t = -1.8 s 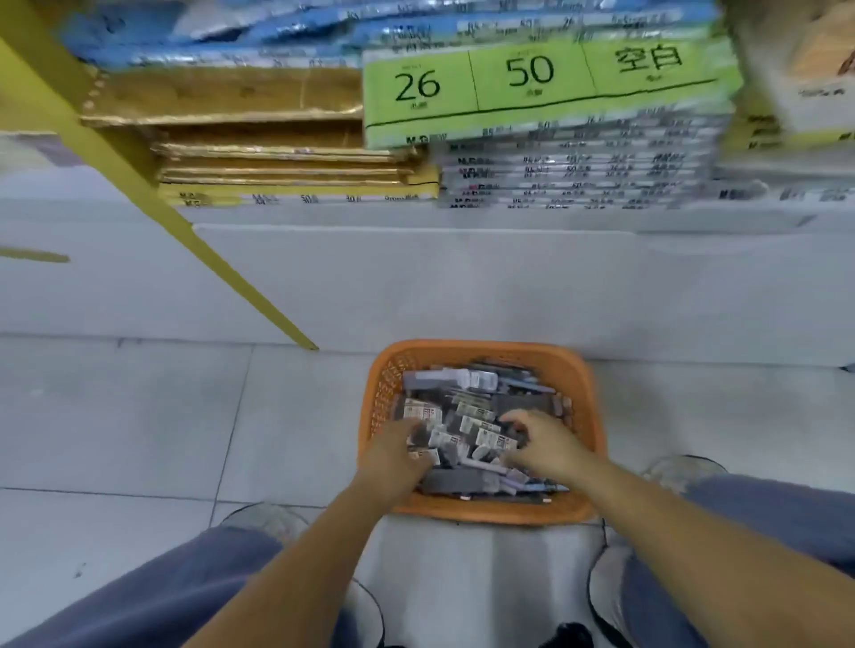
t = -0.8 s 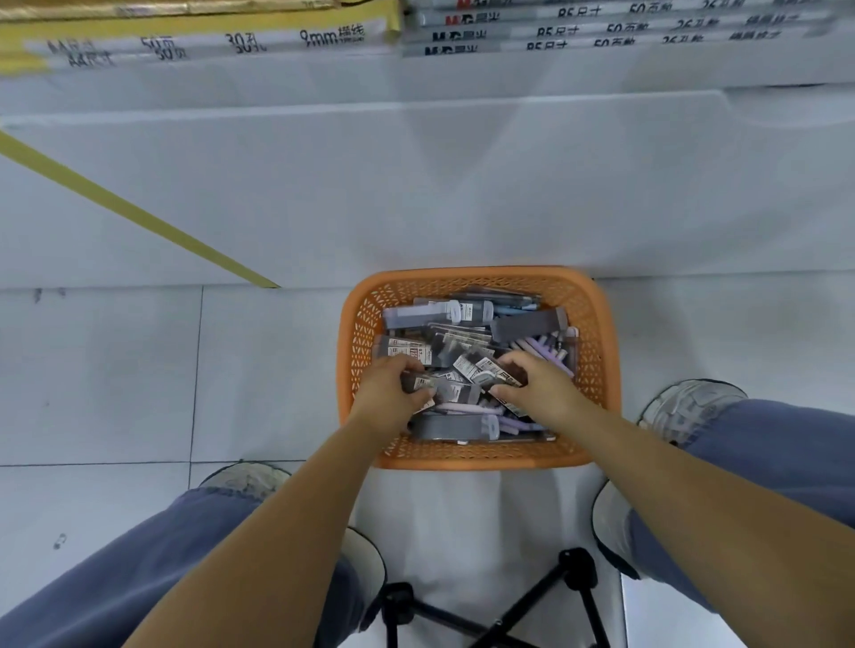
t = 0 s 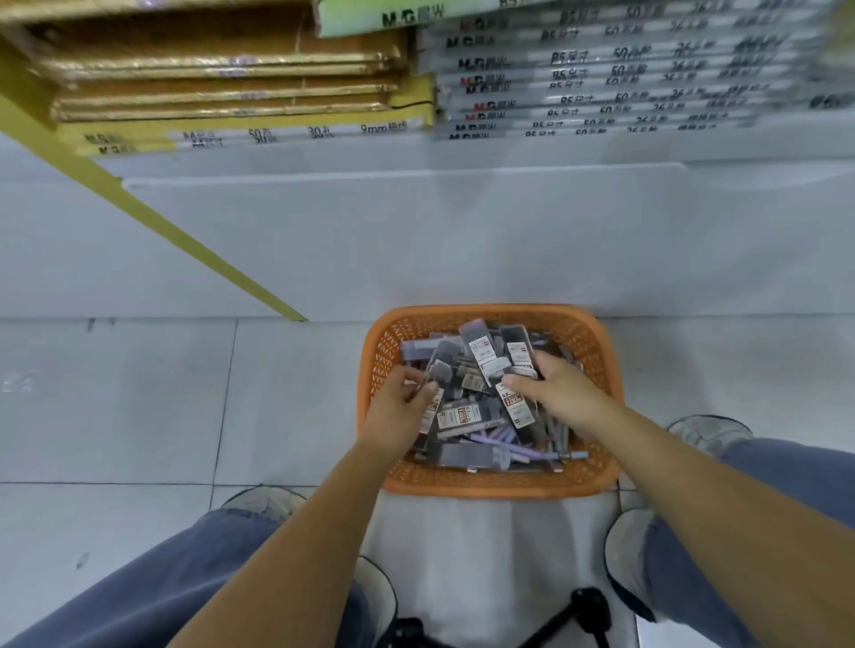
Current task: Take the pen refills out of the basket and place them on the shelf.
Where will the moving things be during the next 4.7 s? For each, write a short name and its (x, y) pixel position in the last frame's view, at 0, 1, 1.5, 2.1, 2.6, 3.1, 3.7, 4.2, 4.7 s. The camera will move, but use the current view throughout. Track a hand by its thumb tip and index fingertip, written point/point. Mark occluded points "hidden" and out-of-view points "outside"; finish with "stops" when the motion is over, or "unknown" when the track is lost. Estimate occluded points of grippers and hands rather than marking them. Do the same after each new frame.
clear refill case with red-white label: (514, 404) (588, 341) hidden hidden hidden hidden hidden hidden hidden
left hand: (434, 380)/(429, 381) (524, 297)/(537, 183) unknown
right hand: (499, 377)/(497, 363) (560, 211)/(534, 178) unknown

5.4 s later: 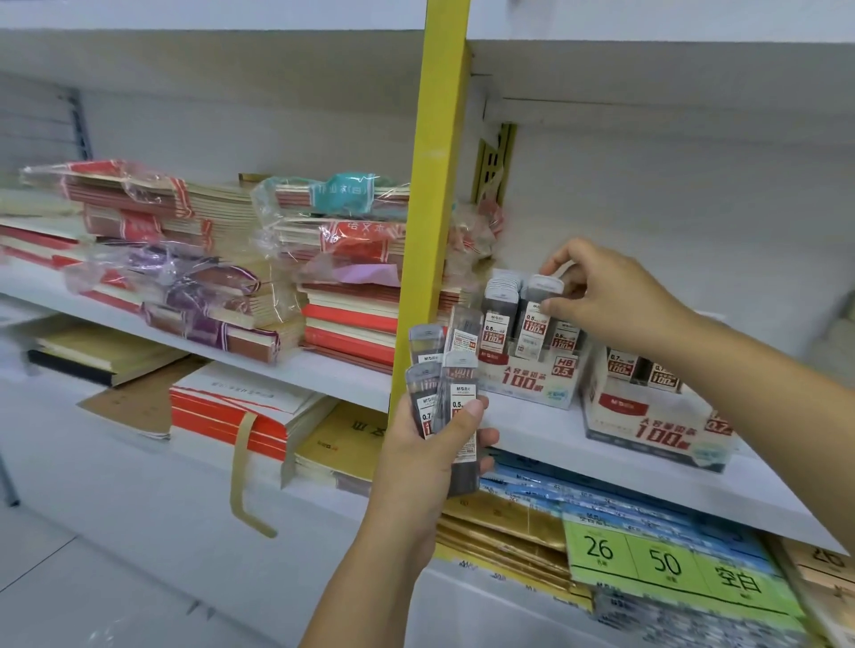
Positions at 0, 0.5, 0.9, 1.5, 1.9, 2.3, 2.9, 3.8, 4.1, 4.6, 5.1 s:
clear refill case with red-white label: (465, 334) (494, 335) (561, 349) (557, 456) (755, 311) (697, 340) (716, 357) (724, 379) (724, 379) (724, 379) hidden
clear refill case with red-white label: (462, 417) (481, 422) (464, 419) (474, 412) (545, 426) (556, 425) (588, 432) (658, 450) (678, 454) (689, 322) (543, 309)
clear refill case with red-white label: (426, 412) (444, 414) (435, 410) (448, 403) (520, 419) (531, 420) (559, 430) (607, 475) (587, 478) (541, 446) (456, 419)
clear refill case with red-white label: (426, 345) (455, 343) (446, 342) (466, 335) (541, 352) (546, 355) (575, 359) (629, 399) (607, 396) (550, 365) (458, 344)
left hand: (481, 404)/(460, 377) (510, 418)/(490, 383) (491, 401)/(491, 384) (517, 406)/(502, 392) (574, 424)/(576, 424) (577, 421)/(584, 418) (603, 420)/(611, 412) (679, 474)/(653, 444) (632, 458)/(625, 441) (560, 410)/(567, 399) (471, 385)/(480, 372)
right hand: (537, 304)/(539, 277) (512, 318)/(497, 302) (603, 328)/(606, 314) (545, 440)/(532, 393) (756, 300)/(795, 237) (694, 331)/(723, 282) (716, 338)/(716, 312) (685, 423)/(686, 400) (714, 431)/(726, 401) (706, 297)/(741, 269) (545, 277)/(545, 255)

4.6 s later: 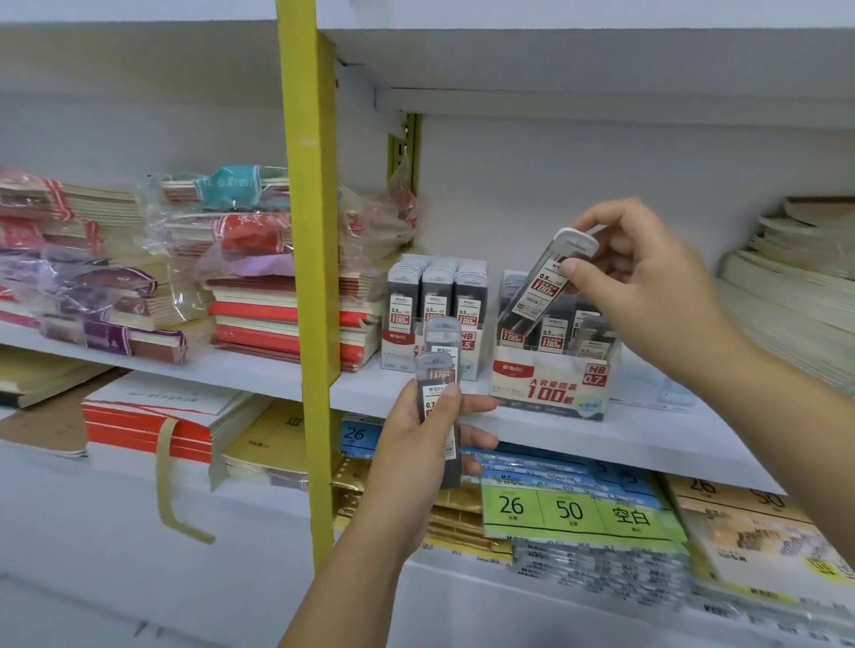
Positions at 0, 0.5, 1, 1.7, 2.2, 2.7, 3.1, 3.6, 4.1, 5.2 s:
clear refill case with red-white label: (546, 286) (446, 288) (436, 305) stops
clear refill case with red-white label: (438, 414) (358, 398) (375, 397) (511, 401) (623, 297) (594, 329) (591, 329) (591, 334) (591, 339) hidden
clear refill case with red-white label: (442, 338) (355, 326) (375, 323) (487, 380) (490, 382) (489, 381) (483, 379) (501, 378) (621, 280) hidden
left hand: (452, 379)/(460, 369) (370, 364)/(379, 351) (396, 371)/(401, 361) (511, 399)/(517, 376) (490, 378)/(510, 371) (487, 379)/(508, 369) (483, 377)/(502, 368) (499, 376)/(521, 372) (521, 374)/(497, 318) outside
right hand: (561, 262)/(575, 233) (435, 256)/(431, 235) (442, 271)/(430, 259) (524, 360)/(528, 338) (642, 259)/(656, 234) (594, 294)/(593, 293) (585, 293)/(587, 290) (558, 321)/(541, 299) (641, 254)/(639, 220) outside

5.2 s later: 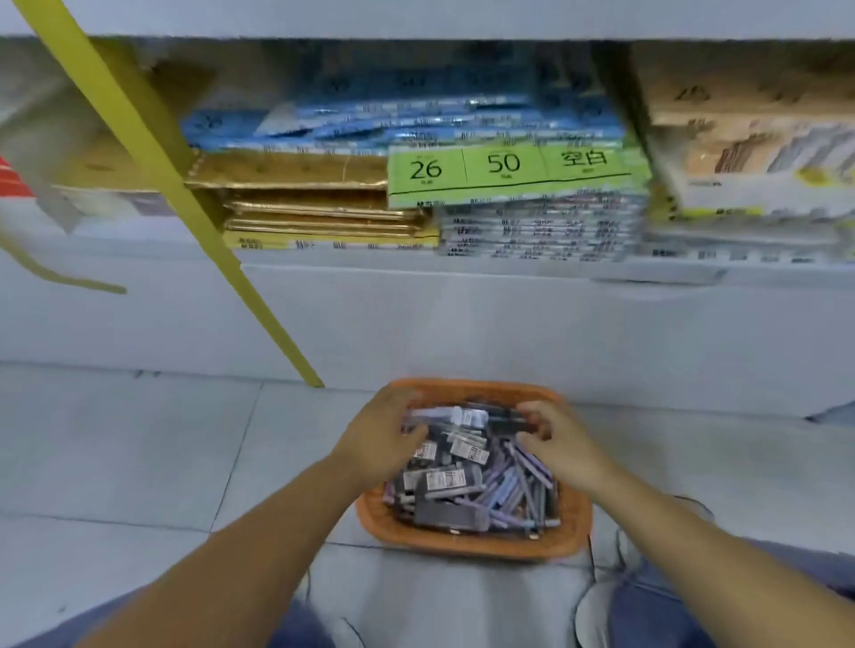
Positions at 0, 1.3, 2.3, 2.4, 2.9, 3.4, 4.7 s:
clear refill case with red-white label: hidden hidden (520, 176) (505, 109) outside hidden hidden
clear refill case with red-white label: hidden hidden (448, 185) (430, 124) outside outside outside
left hand: (421, 425)/(421, 392) (424, 446)/(422, 448) (496, 227)/(487, 208) (483, 165)/(473, 156) outside/(450, 13) outside outside
right hand: (516, 437)/(515, 409) (483, 449)/(484, 433) (495, 218)/(435, 79) (487, 128)/outside outside unknown

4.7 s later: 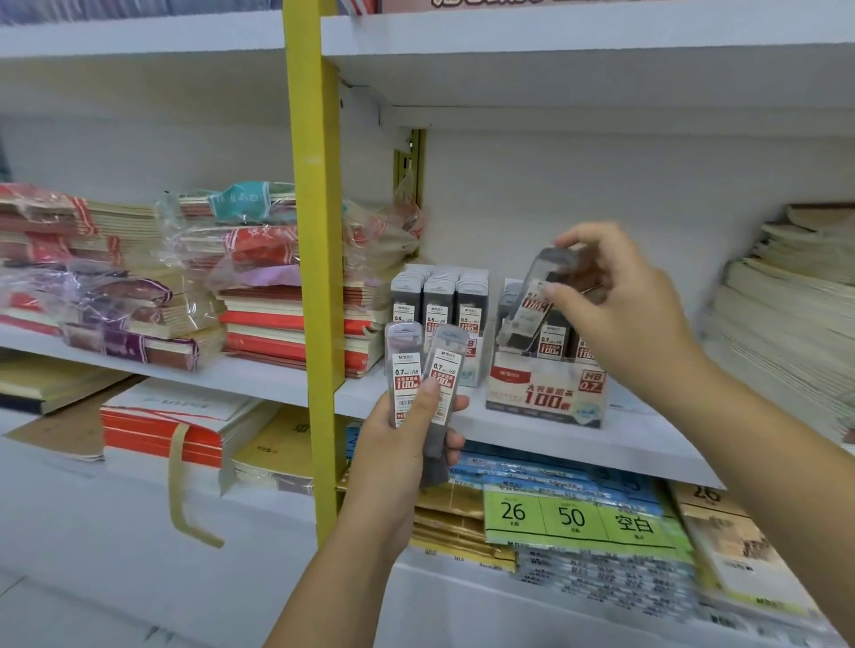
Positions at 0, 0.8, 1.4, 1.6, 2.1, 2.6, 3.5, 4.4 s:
clear refill case with red-white label: (537, 302) (558, 327) stops
clear refill case with red-white label: (442, 385) (469, 392) (527, 306) (513, 331) (514, 335) (516, 301) hidden hidden
clear refill case with red-white label: (406, 381) (431, 384) (437, 392) (435, 389) (443, 385) (495, 370) (515, 341) (512, 301)
clear refill case with red-white label: hidden hidden hidden hidden (422, 394) (446, 422) (452, 417) (539, 315)
left hand: (436, 378)/(449, 372) (465, 385)/(472, 377) (445, 378)/(468, 419) (442, 378)/(466, 415) (450, 383)/(467, 416) (480, 399)/(485, 405) (458, 412)/(468, 391) (512, 395)/(480, 336)
right hand: (543, 287)/(551, 248) (512, 329)/(500, 301) (535, 283)/(534, 249) (517, 305)/(520, 273) (537, 306)/(531, 282) (515, 341)/(523, 309) (529, 320)/(523, 283) (562, 296)/(560, 268)

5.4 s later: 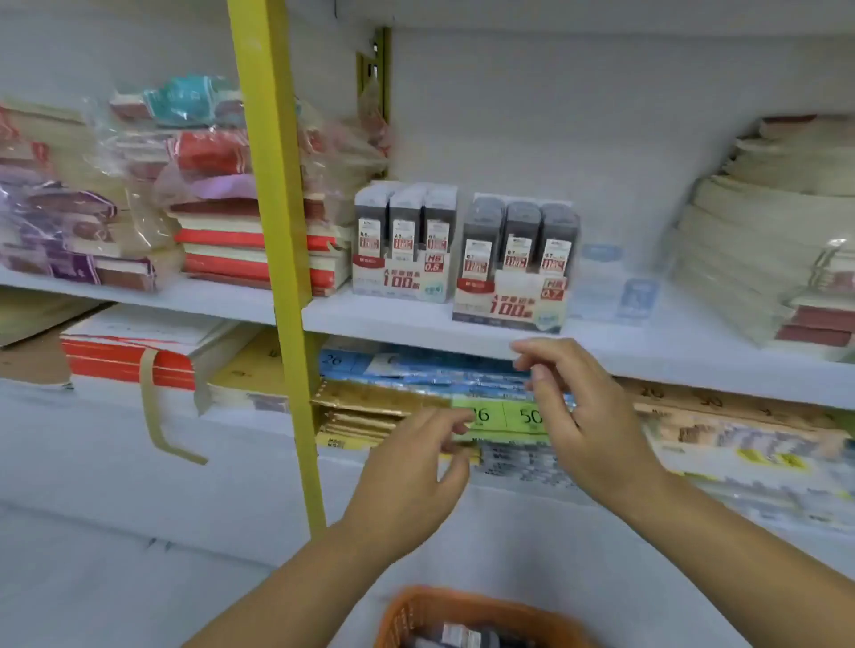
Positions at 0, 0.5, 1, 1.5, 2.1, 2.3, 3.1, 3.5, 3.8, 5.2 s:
clear refill case with red-white label: hidden hidden hidden hidden outside outside (499, 630) (528, 534) (546, 460) (519, 245)
bunch of clear refill cases: hidden hidden hidden hidden outside outside (466, 643) (496, 570) (508, 514) (421, 297)
left hand: (466, 446)/(478, 410) outside outside outside/(435, 641) outside outside (462, 636)/(458, 621) (502, 585)/(498, 566) (525, 532)/(519, 490) (431, 301)/(412, 279)
right hand: (533, 364)/(509, 342) outside outside outside outside outside outside/(501, 639) (541, 568)/(534, 538) (557, 488)/(570, 467) (516, 208)/(507, 200)

